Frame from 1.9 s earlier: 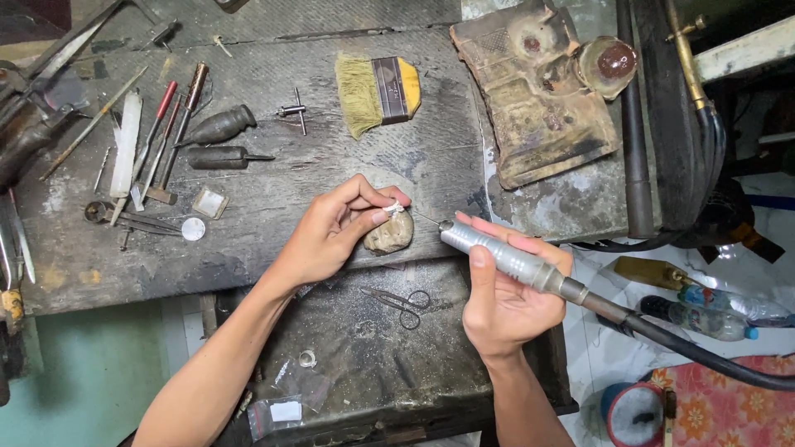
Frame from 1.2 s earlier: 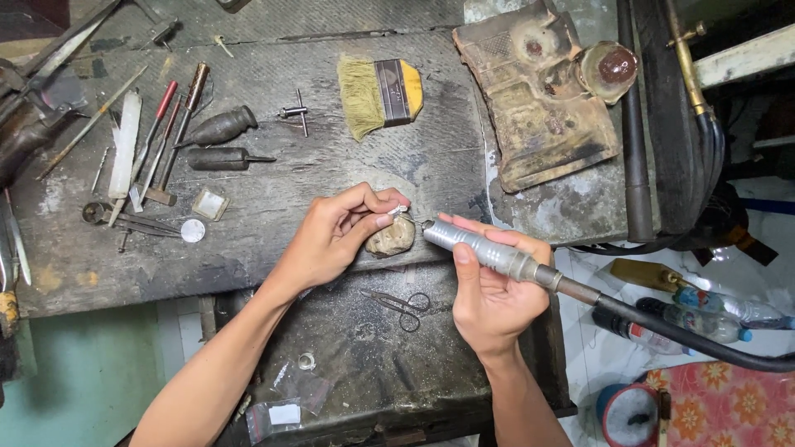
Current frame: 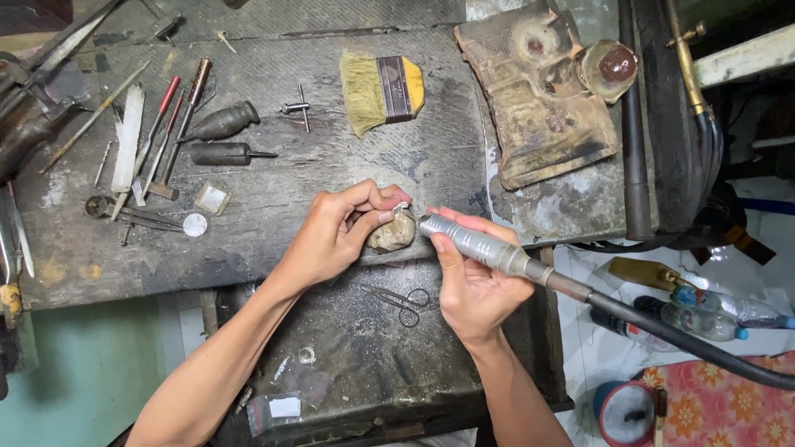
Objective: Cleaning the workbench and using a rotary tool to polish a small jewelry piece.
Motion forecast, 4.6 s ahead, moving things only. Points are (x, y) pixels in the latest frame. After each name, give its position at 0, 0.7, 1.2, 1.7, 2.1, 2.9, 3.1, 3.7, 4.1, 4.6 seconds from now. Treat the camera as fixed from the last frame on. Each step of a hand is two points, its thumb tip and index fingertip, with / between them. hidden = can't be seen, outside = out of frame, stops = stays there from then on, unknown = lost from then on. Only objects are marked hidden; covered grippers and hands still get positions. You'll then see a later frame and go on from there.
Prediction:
small silver ring: (400, 207) (401, 206) (397, 206) (387, 202) (377, 194) (378, 194) (384, 201) (398, 207) stops
silver rotary tool handpiece: (478, 246) (481, 244) (505, 252) (517, 244) (509, 240) (509, 233) (507, 233) (490, 244) (487, 244) (482, 242)
left hand: (392, 214)/(390, 218) (395, 214)/(391, 218) (392, 215)/(394, 204) (386, 216)/(390, 182) (379, 209)/(383, 176) (374, 202)/(385, 176) (380, 213)/(388, 182) (388, 216)/(390, 212) (389, 217)/(387, 217) (390, 218)/(384, 220)
right hand: (434, 234)/(459, 219) (431, 232)/(454, 219) (459, 235)/(484, 219) (479, 232)/(497, 217) (480, 234)/(505, 213) (492, 231)/(520, 211) (490, 231)/(508, 214) (457, 237)/(479, 226) (450, 235)/(475, 224) (438, 234)/(462, 219)

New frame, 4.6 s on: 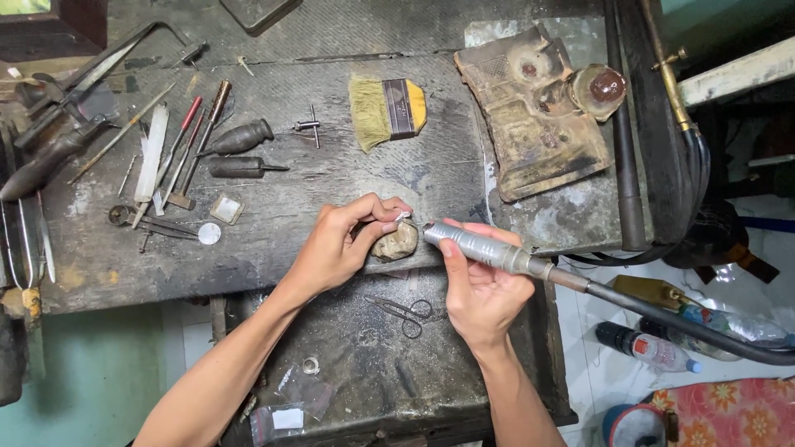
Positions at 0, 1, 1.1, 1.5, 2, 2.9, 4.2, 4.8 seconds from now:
small silver ring: (402, 216) (395, 215) (391, 213) (366, 223) (357, 222) (357, 222) (357, 222) (363, 218)
silver rotary tool handpiece: (482, 248) (514, 235) (512, 236) (511, 235) (507, 234) (494, 252) (488, 255) (517, 246)
white wax stick: (152, 154) (152, 154) (152, 154) (152, 154) (152, 154) (235, 167) (227, 153) (184, 158)
left hand: (395, 226)/(389, 228) (388, 223)/(395, 195) (386, 223)/(390, 192) (356, 230)/(370, 216) (348, 294)/(342, 260) (253, 219)/(242, 207) (236, 194)/(224, 187) (355, 231)/(364, 215)
right hand: (440, 240)/(463, 226) (492, 227)/(515, 218) (489, 229)/(512, 218) (489, 226)/(514, 217) (489, 230)/(509, 221) (478, 251)/(504, 239) (469, 256)/(493, 240) (521, 244)/(536, 234)

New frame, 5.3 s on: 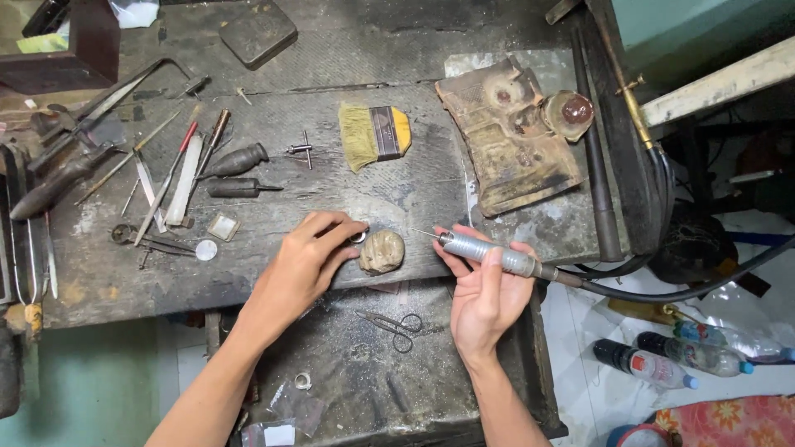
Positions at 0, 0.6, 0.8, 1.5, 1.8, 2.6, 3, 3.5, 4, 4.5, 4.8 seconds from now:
small silver ring: (359, 236) (387, 232) stops
silver rotary tool handpiece: (492, 255) (486, 256) (481, 260) (472, 272) (467, 271) (464, 272) stops
left hand: (356, 246)/(365, 233) (379, 237)/(391, 225) (381, 238)/(390, 230) (379, 240)/(382, 234) (378, 241)/(384, 236) (379, 236)/(381, 237) stops
right hand: (497, 251)/(511, 244) (490, 253)/(507, 246) (480, 258)/(501, 249) (446, 261)/(494, 254) (442, 259)/(494, 258) (436, 258)/(490, 261) (436, 257)/(490, 261) (440, 261)/(494, 266) (437, 261)/(491, 265) (428, 253)/(485, 261) (425, 255)/(481, 263)

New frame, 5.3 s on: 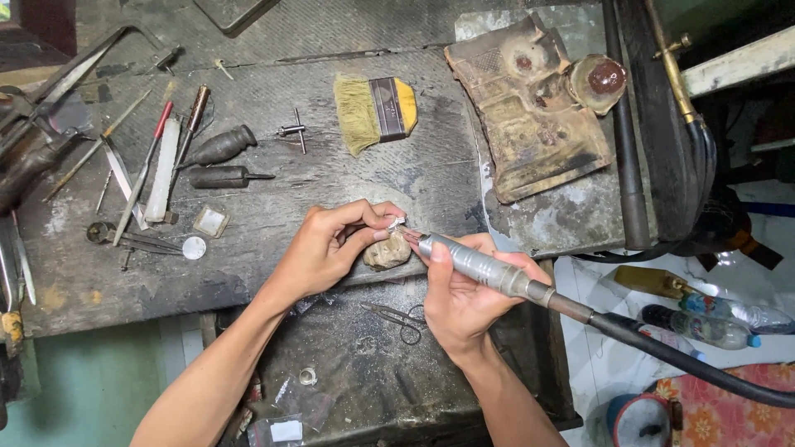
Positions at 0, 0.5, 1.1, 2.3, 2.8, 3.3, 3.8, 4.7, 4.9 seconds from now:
silver rotary tool handpiece: (476, 264) (480, 269) (478, 268) (474, 266) (474, 266) (483, 267) (509, 263) (479, 270) (480, 270)
left hand: (387, 230)/(385, 234) (387, 229)/(385, 231) (387, 230)/(385, 232) (385, 230)/(385, 234) (383, 233)/(384, 236) (388, 230)/(386, 232) (387, 229)/(396, 216) (386, 231)/(383, 235) (387, 231)/(382, 235)
right hand: (440, 245)/(504, 255) (440, 252)/(505, 260) (442, 250)/(506, 258) (424, 248)/(484, 256) (426, 246)/(489, 252) (444, 252)/(495, 254) (487, 271)/(530, 249) (454, 263)/(489, 258) (452, 263)/(489, 258)

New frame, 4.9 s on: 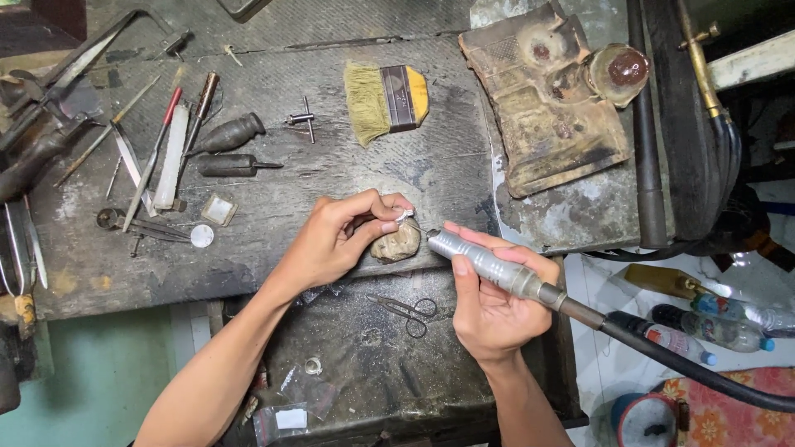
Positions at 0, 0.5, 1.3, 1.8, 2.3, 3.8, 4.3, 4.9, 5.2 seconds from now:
small silver ring: (405, 215) (405, 216) (406, 216) (407, 215) (398, 213) (389, 214) stops
silver rotary tool handpiece: (488, 266) (481, 271) (481, 268) (487, 270) (524, 262) (510, 260) stops
left hand: (395, 224)/(389, 228) (391, 221)/(385, 229) (391, 222)/(380, 230) (395, 226)/(381, 232) (394, 228)/(386, 206) stops
right hand: (460, 257)/(498, 253) (438, 259)/(470, 246) (438, 258)/(465, 242) (444, 257)/(475, 244) (495, 253)/(544, 251) (481, 254)/(530, 248) stops

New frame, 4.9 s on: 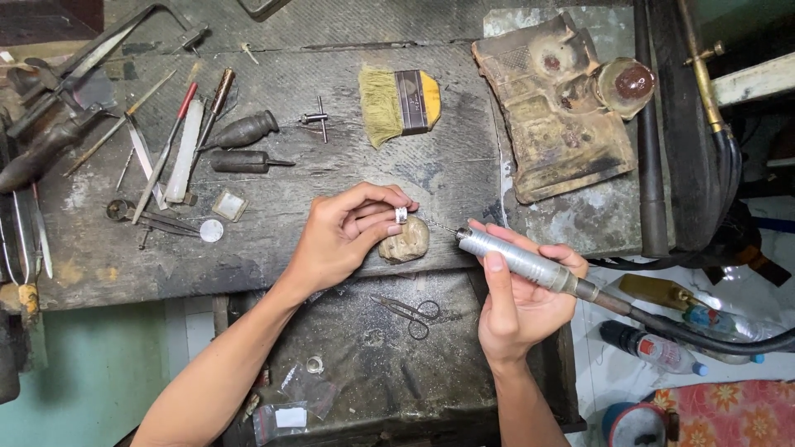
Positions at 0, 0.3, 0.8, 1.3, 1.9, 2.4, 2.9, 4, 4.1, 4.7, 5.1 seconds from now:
small silver ring: (401, 215) (401, 215) (401, 215) (401, 215) (413, 215) (415, 217) (416, 217) (417, 217) (418, 217) (417, 218) (401, 211)
silver rotary tool handpiece: (519, 261) (519, 261) (520, 260) (520, 261) (513, 261) (508, 260) (502, 260) (490, 277) (490, 276) (487, 276) (528, 280)
left hand: (400, 228)/(403, 206) (400, 229)/(401, 205) (400, 228)/(402, 206) (400, 229)/(403, 206) (402, 225)/(408, 219) (402, 224)/(398, 228) (399, 221)/(394, 227) (405, 225)/(400, 231) (405, 226)/(399, 232) (405, 228)/(401, 229) (400, 225)/(411, 198)
right hand: (492, 256)/(542, 251) (494, 256)/(543, 251) (493, 256)/(540, 251) (493, 256)/(542, 251) (494, 260)/(535, 252) (486, 258)/(525, 250) (473, 254)/(503, 243) (448, 259)/(483, 250) (447, 261)/(482, 251) (442, 261)/(474, 250) (488, 263)/(520, 255)

